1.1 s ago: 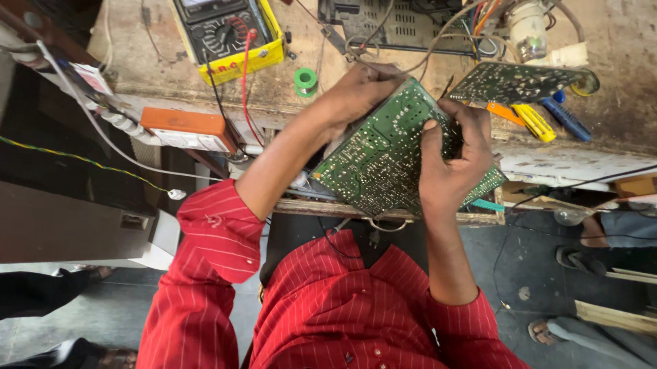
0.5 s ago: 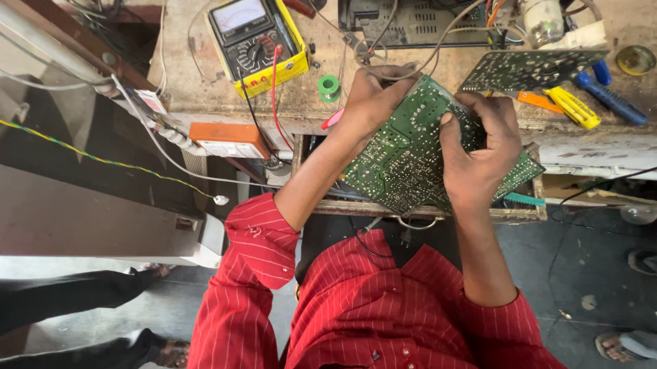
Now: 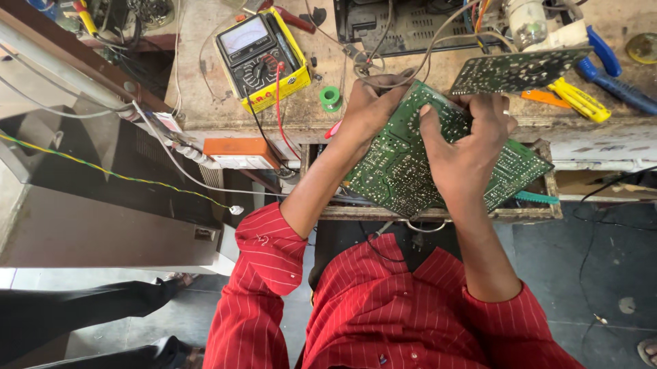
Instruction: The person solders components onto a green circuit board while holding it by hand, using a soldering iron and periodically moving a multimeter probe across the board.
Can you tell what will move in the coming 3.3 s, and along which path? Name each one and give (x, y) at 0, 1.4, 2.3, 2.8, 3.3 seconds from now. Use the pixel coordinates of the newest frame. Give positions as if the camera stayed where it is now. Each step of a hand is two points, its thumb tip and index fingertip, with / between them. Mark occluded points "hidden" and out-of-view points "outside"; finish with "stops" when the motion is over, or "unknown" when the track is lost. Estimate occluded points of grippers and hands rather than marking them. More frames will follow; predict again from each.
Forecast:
large green circuit board: (438, 157) (432, 155) (430, 156) (427, 148) (426, 142)
black flyback transformer: hidden (372, 77) (346, 85) (381, 80) (352, 60)
left hand: (409, 87)/(417, 82) (362, 48)/(369, 37) (340, 51)/(356, 62) (382, 60)/(376, 43) (365, 39)/(350, 13)

